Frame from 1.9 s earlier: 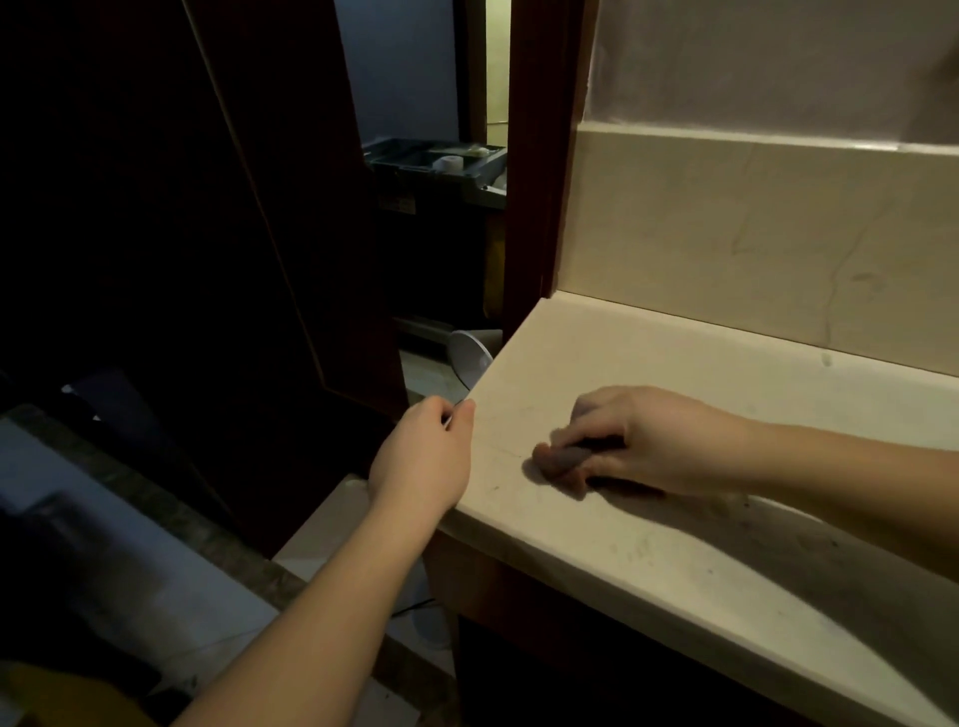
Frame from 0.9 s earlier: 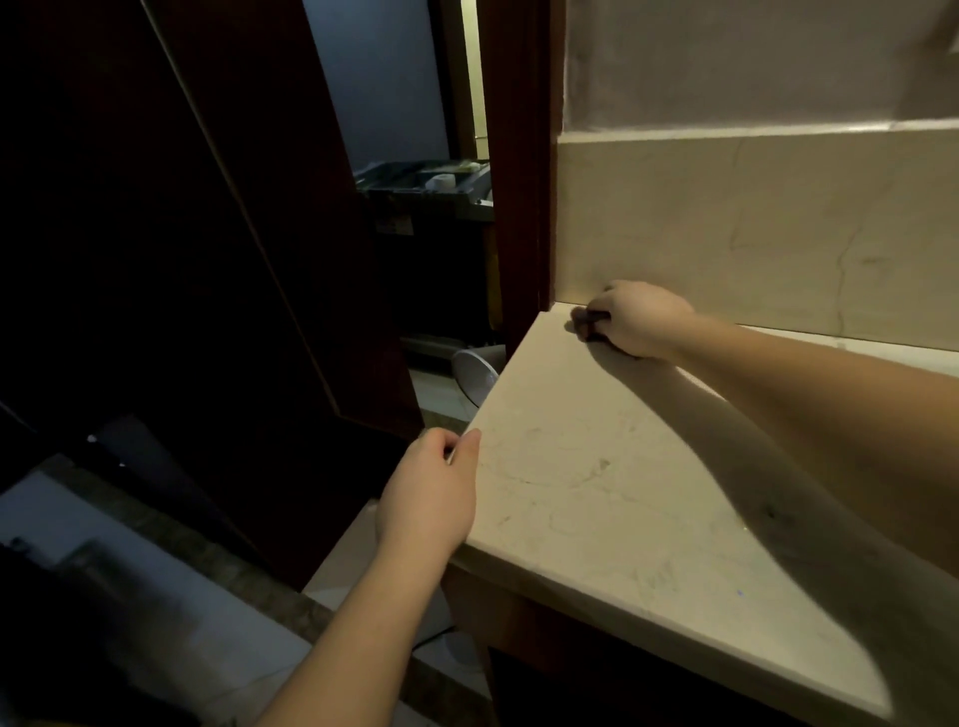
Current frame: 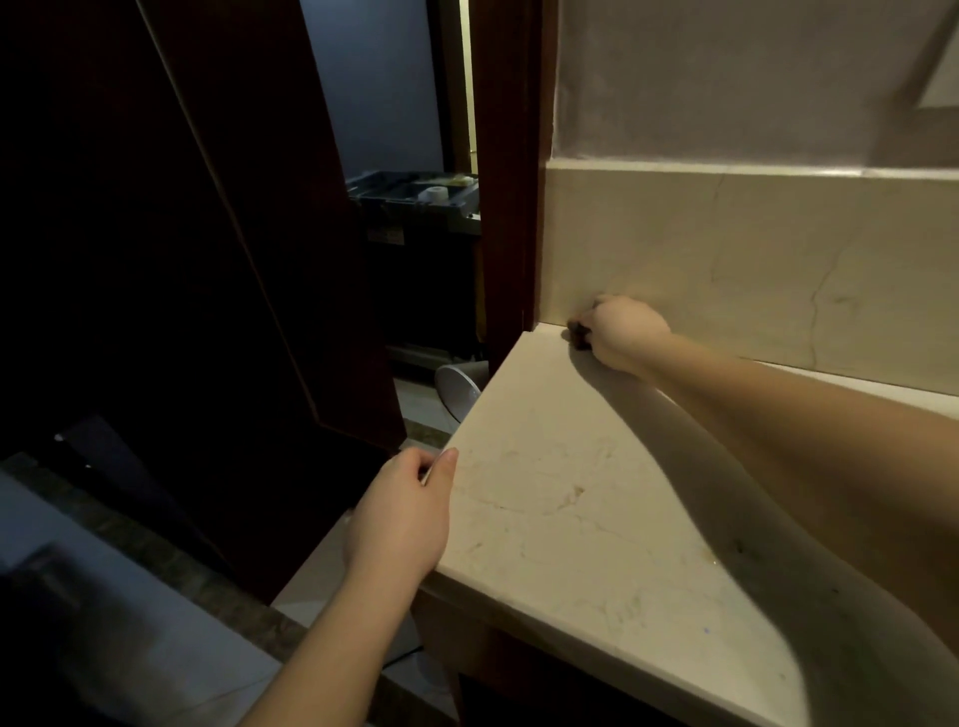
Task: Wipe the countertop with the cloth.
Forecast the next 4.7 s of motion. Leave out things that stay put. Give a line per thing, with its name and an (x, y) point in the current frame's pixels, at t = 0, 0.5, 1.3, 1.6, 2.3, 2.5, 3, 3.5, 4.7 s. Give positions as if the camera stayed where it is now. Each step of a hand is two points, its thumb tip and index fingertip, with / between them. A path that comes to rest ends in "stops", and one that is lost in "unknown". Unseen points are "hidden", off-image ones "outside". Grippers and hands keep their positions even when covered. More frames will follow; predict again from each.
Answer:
small dark brown cloth: (578, 334) (600, 346) (508, 473) (564, 586) (512, 544) (579, 622) (747, 502) (713, 522) (692, 654)
left hand: (447, 443)/(442, 455) (445, 443)/(438, 456) (435, 447)/(438, 456) (436, 448)/(440, 459) (433, 447)/(435, 457) (435, 448)/(434, 457) (433, 447)/(429, 449) (435, 450)/(430, 447) (433, 452)/(424, 440)
right hand: (581, 331)/(585, 328) (602, 341)/(602, 348) (514, 458)/(487, 450) (568, 572)/(530, 563) (520, 532)/(484, 513) (584, 614)/(538, 588) (759, 498)/(737, 482) (723, 530)/(688, 509) (696, 655)/(659, 634)

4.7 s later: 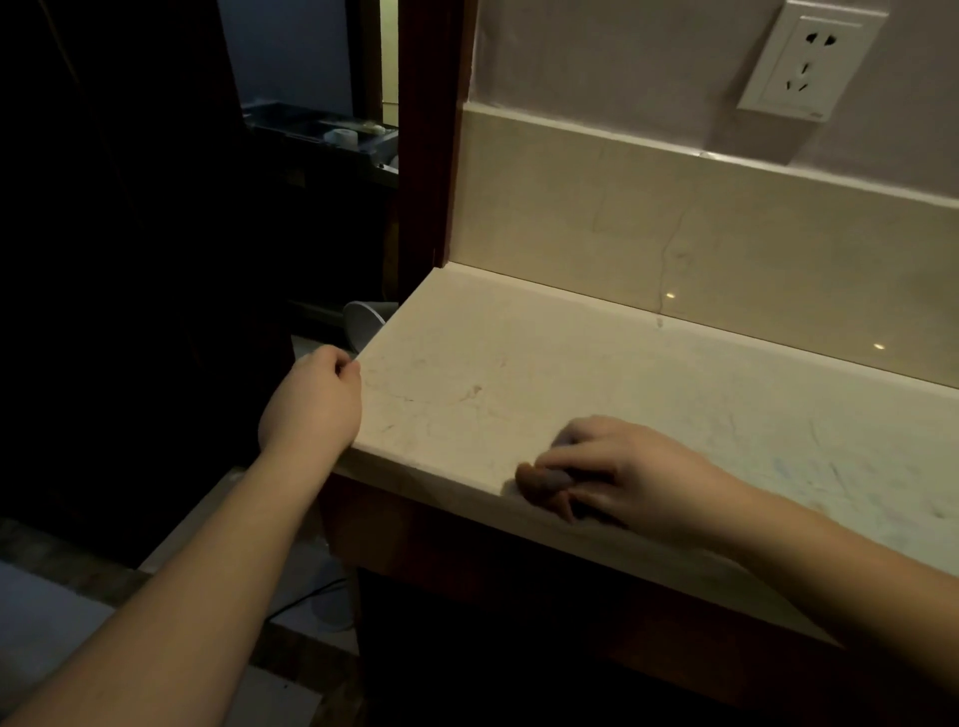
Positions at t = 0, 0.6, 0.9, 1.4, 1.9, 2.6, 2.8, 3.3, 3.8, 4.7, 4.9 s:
small dark brown cloth: (553, 486) (510, 432) (523, 367) (541, 327) (513, 335) (490, 274) (553, 289) (540, 285) (560, 297) (519, 348) (465, 356)
left hand: (347, 355)/(338, 349) (431, 344)/(415, 333) (433, 351)/(419, 353) (432, 347)/(420, 353) (430, 348)/(420, 357) (430, 349)/(421, 353) (430, 350)/(419, 354) (431, 348)/(418, 350) (431, 349)/(419, 354) (422, 348)/(416, 354) (409, 345)/(408, 346)
right hand: (556, 483)/(531, 477) (514, 433)/(490, 427) (530, 369)/(515, 378) (549, 326)/(536, 333) (521, 335)/(507, 342) (492, 265)/(499, 269) (547, 281)/(558, 286) (546, 280)/(537, 280) (563, 294)/(564, 298) (524, 345)/(512, 340) (471, 355)/(456, 348)

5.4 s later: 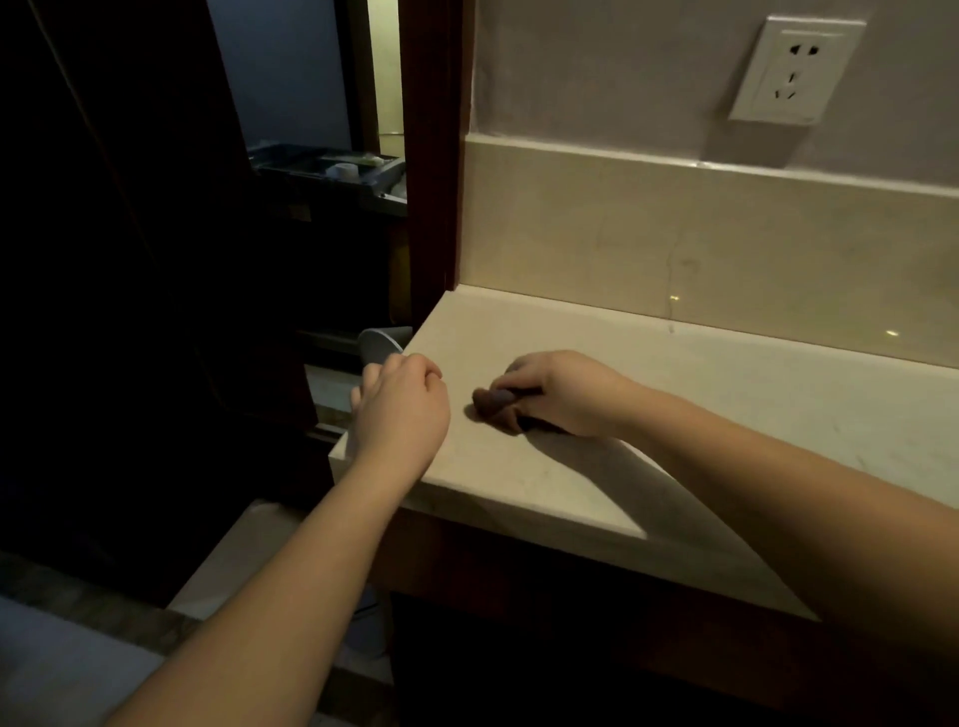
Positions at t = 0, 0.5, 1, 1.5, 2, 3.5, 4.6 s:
small dark brown cloth: (499, 403) (551, 471) (634, 497) (646, 530) (603, 401) (611, 318) (624, 479)
left hand: (424, 368)/(433, 365) (438, 373)/(439, 376) (443, 380)/(441, 380) (506, 376)/(502, 375) (561, 365)/(545, 355) (564, 379)/(541, 375) (507, 369)/(534, 371)
right hand: (506, 400)/(484, 393) (560, 472)/(531, 457) (642, 497)/(607, 484) (661, 532)/(625, 517) (610, 399)/(592, 393) (615, 312)/(608, 324) (633, 476)/(600, 465)

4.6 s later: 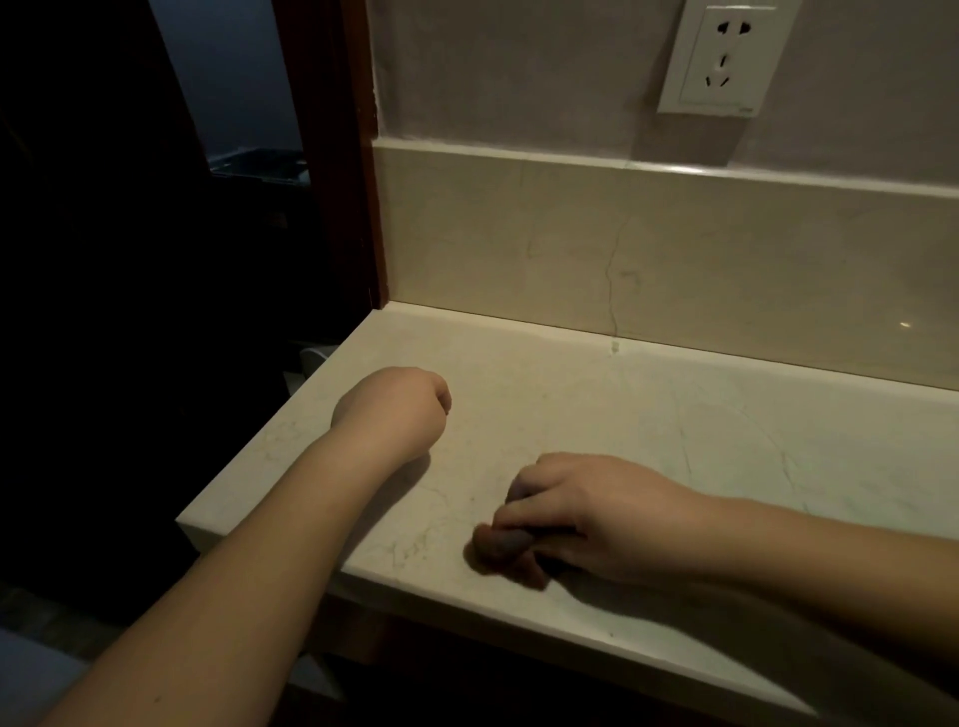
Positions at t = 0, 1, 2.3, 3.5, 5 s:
small dark brown cloth: (511, 546) (618, 353) (607, 359) (523, 437) (657, 637)
left hand: (408, 405)/(446, 404) (466, 414)/(462, 406) (481, 410)/(487, 420) (470, 434)/(464, 441) (469, 456)/(449, 478)
right hand: (521, 542)/(486, 527) (619, 358)/(607, 346) (616, 357)/(608, 360) (531, 432)/(507, 419) (664, 640)/(637, 627)

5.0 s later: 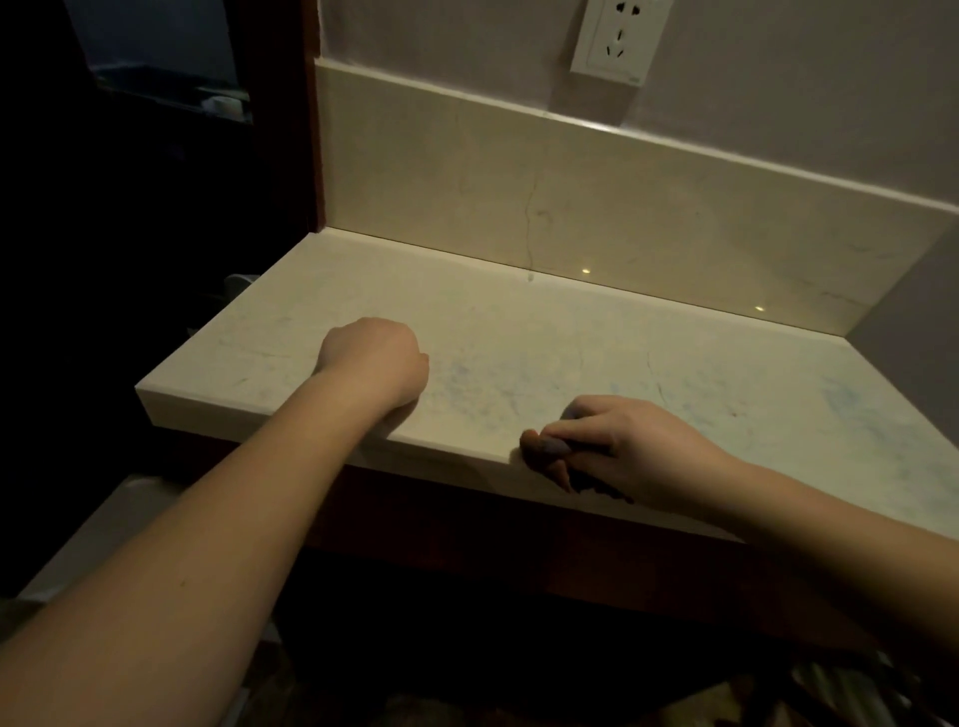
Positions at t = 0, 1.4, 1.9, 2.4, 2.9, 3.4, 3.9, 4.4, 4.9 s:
small dark brown cloth: (551, 453) (539, 316) (557, 331) (534, 274) (591, 284) (581, 312) (562, 323) (564, 338) (572, 359)
left hand: (410, 346)/(391, 368) (493, 337)/(468, 342) (508, 344)/(481, 355) (509, 340)/(477, 350) (507, 342)/(475, 346) (505, 342)/(476, 342) (506, 343)/(475, 345) stops
right hand: (556, 450)/(538, 450) (546, 318)/(535, 320) (563, 327)/(547, 330) (545, 270)/(542, 279) (605, 278)/(597, 288) (586, 309)/(573, 314) (571, 319)/(558, 322) (572, 336)/(553, 331) (578, 354)/(557, 348)

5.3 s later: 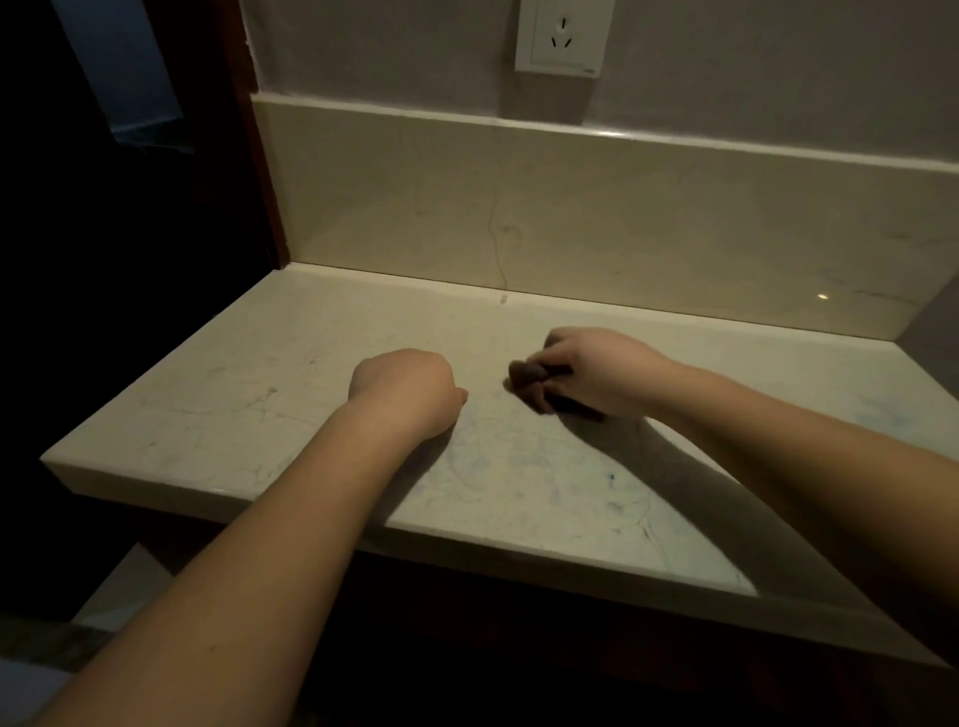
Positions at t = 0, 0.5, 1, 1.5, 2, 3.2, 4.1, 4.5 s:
small dark brown cloth: (533, 378) (527, 491) (574, 462) (591, 474) (596, 498) (560, 538) (591, 363) (573, 389)
left hand: (458, 382)/(427, 390) (452, 380)/(425, 390) (456, 379)/(429, 392) (477, 392)/(451, 402) (513, 438)/(486, 447) (443, 447)/(478, 446) (522, 409)/(495, 412) (535, 399)/(503, 402)
right hand: (534, 377)/(517, 366) (531, 482)/(497, 469) (577, 456)/(545, 442) (595, 471)/(566, 459) (603, 505)/(580, 496) (567, 549)/(545, 527) (593, 362)/(580, 360) (573, 383)/(555, 377)

